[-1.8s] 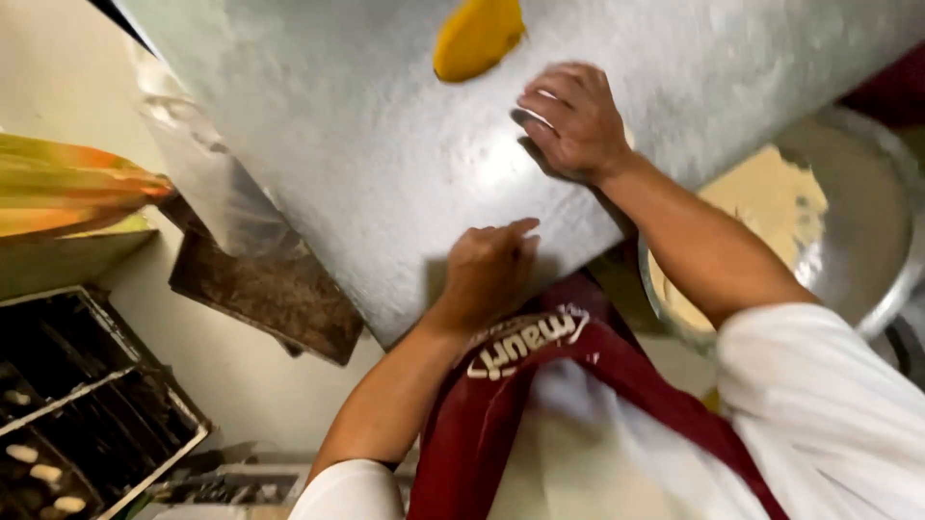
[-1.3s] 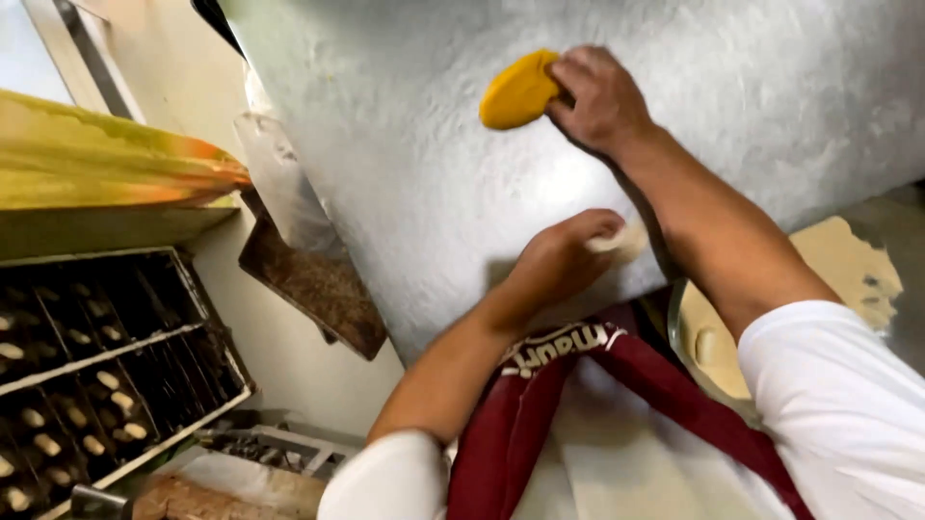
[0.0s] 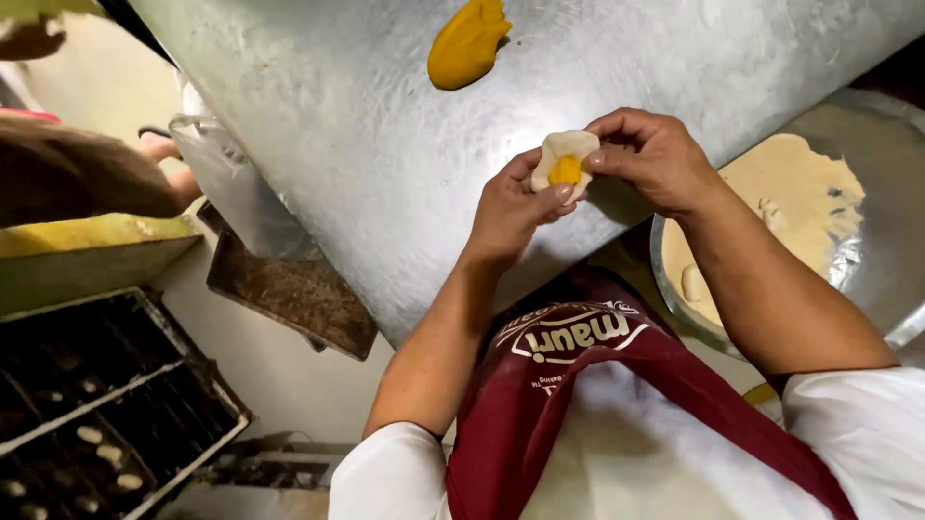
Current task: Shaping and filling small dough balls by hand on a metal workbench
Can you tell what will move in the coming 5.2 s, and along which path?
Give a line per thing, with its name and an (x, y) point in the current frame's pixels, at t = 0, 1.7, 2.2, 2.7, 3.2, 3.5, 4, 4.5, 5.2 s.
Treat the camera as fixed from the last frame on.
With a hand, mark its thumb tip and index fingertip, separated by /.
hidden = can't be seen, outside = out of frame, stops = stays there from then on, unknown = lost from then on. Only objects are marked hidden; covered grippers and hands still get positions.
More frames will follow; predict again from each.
small pale dough ball: (564, 162) (586, 160) (591, 159) (597, 177) (599, 168) (585, 176) (561, 190) hidden hidden
left hand: (561, 176)/(554, 150) (630, 247)/(601, 187) (608, 231)/(597, 191) (589, 171)/(586, 134) (597, 224)/(591, 179) (550, 249)/(551, 221) (450, 248)/(453, 237) (473, 168)/(472, 150) (466, 209)/(463, 189)

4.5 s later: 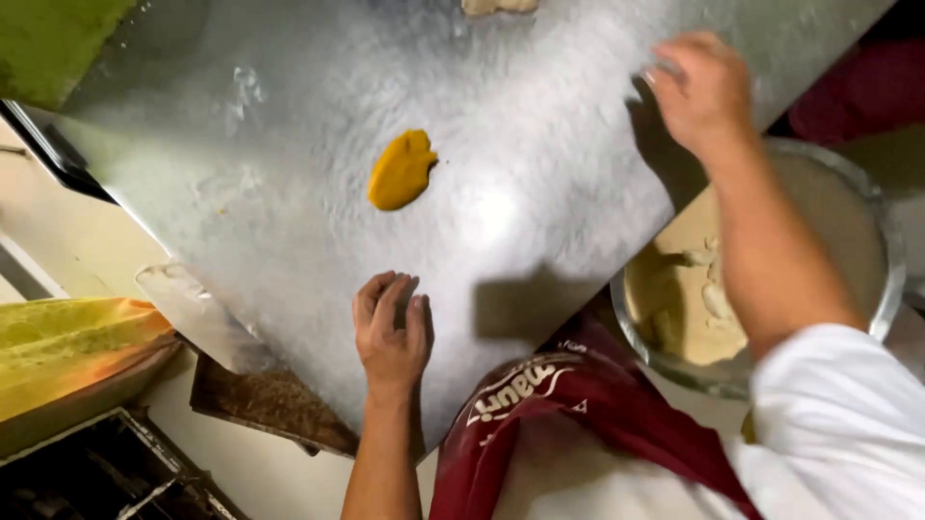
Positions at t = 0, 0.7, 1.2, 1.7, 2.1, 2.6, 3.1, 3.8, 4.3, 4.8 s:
small pale dough ball: hidden (532, 239) (552, 245) (423, 306) (444, 288) (499, 267) (534, 242) (521, 257) (520, 238) (526, 242)
left hand: (414, 298)/(410, 283) (417, 329)/(411, 312) (543, 244)/(532, 235) (417, 304)/(424, 287) (426, 291)/(443, 273) (509, 297)/(474, 233) (521, 246)/(516, 232) (586, 322)/(540, 270) (553, 309)/(533, 264) (536, 256)/(514, 221)
right hand: (648, 84)/(650, 60) (524, 259)/(526, 225) (450, 171)/(439, 142) (461, 141)/(456, 133) (458, 286)/(432, 258) (511, 281)/(492, 255) (540, 244)/(527, 209) (467, 208)/(461, 189) (543, 293)/(541, 266) (539, 243)/(529, 214)

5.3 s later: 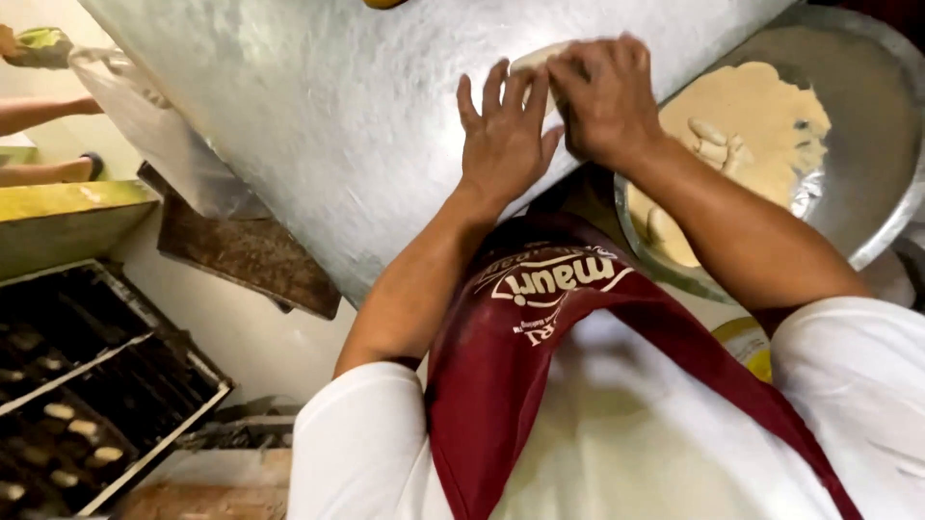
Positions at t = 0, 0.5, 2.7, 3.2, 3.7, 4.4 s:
left hand: (560, 130)/(540, 75) (435, 209)/(421, 181) unknown
right hand: (561, 95)/(550, 70) (492, 120)/(509, 64) outside unknown

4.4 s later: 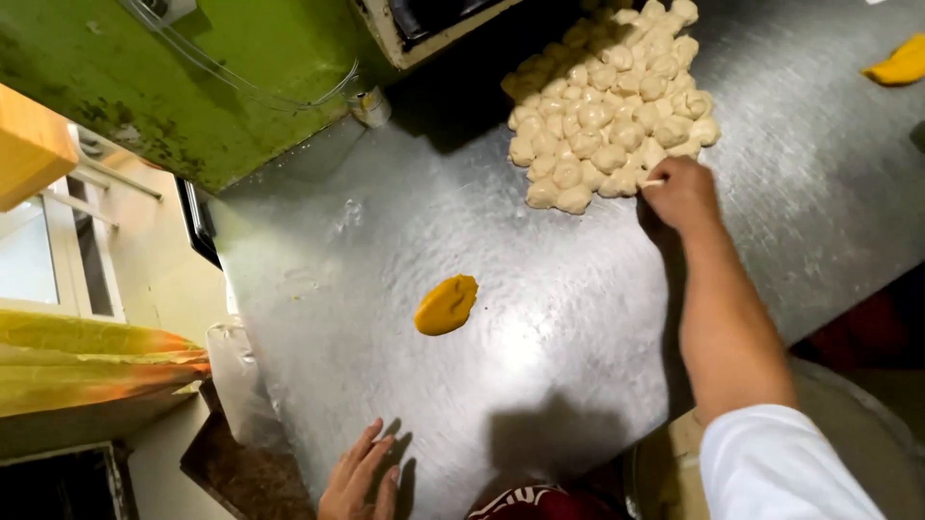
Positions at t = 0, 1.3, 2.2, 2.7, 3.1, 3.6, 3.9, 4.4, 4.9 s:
small pale dough ball: (652, 182) (457, 407) (456, 408) (515, 371) (524, 371) (521, 374) (514, 381) (533, 364) (535, 364)
left hand: (393, 460)/(388, 433) (461, 403)/(459, 386) (446, 398)/(462, 381) (520, 403)/(489, 346) (527, 373)/(518, 360) (548, 428)/(539, 393) (564, 438)/(542, 395) (543, 445)/(537, 400) (537, 400)/(534, 374)
right hand: (656, 184)/(655, 173) (467, 284)/(463, 267) (467, 409)/(446, 386) (524, 393)/(514, 363) (533, 385)/(527, 366) (540, 371)/(520, 337) (492, 337)/(481, 321) (545, 419)/(542, 391) (545, 387)/(540, 370)

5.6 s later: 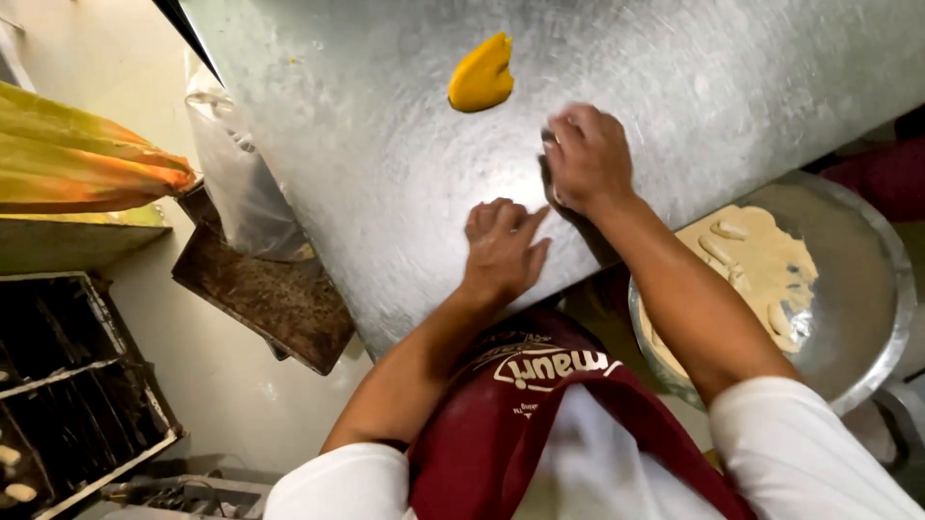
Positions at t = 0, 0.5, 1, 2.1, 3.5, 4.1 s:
small pale dough ball: hidden hidden hidden (628, 183) (507, 176) (579, 165)
left hand: (544, 243)/(543, 214) (444, 263)/(418, 223) (472, 180)/(464, 146) (478, 181)/(474, 151) (485, 172)/(493, 157) (577, 188)/(540, 143)
right hand: (552, 159)/(555, 143) (524, 137)/(546, 102) (628, 221)/(623, 200) (638, 160)/(652, 135) (519, 178)/(509, 143) (582, 189)/(576, 153)

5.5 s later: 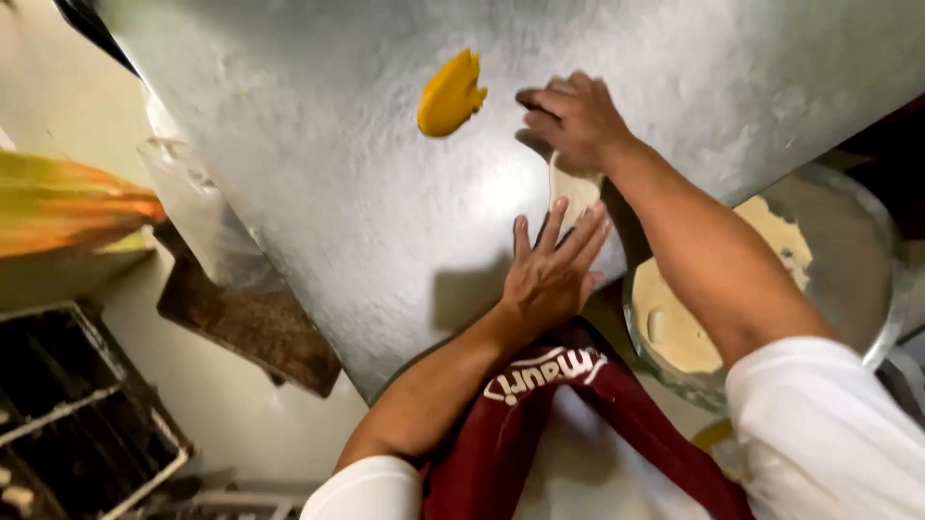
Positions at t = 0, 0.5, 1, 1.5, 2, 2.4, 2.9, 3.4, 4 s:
left hand: (597, 270)/(601, 214) (579, 272)/(575, 225) (582, 201)/(581, 160) (573, 251)/(571, 211) (426, 308)/(420, 291) (418, 299)/(417, 283) (482, 211)/(492, 202) (477, 214)/(486, 202) (469, 269)/(475, 261)
right hand: (531, 123)/(526, 103) (580, 255)/(579, 230) (586, 195)/(589, 170) (585, 230)/(578, 215) (521, 276)/(547, 219) (520, 208)/(532, 152) (714, 157)/(709, 121) outside (546, 194)/(552, 156)

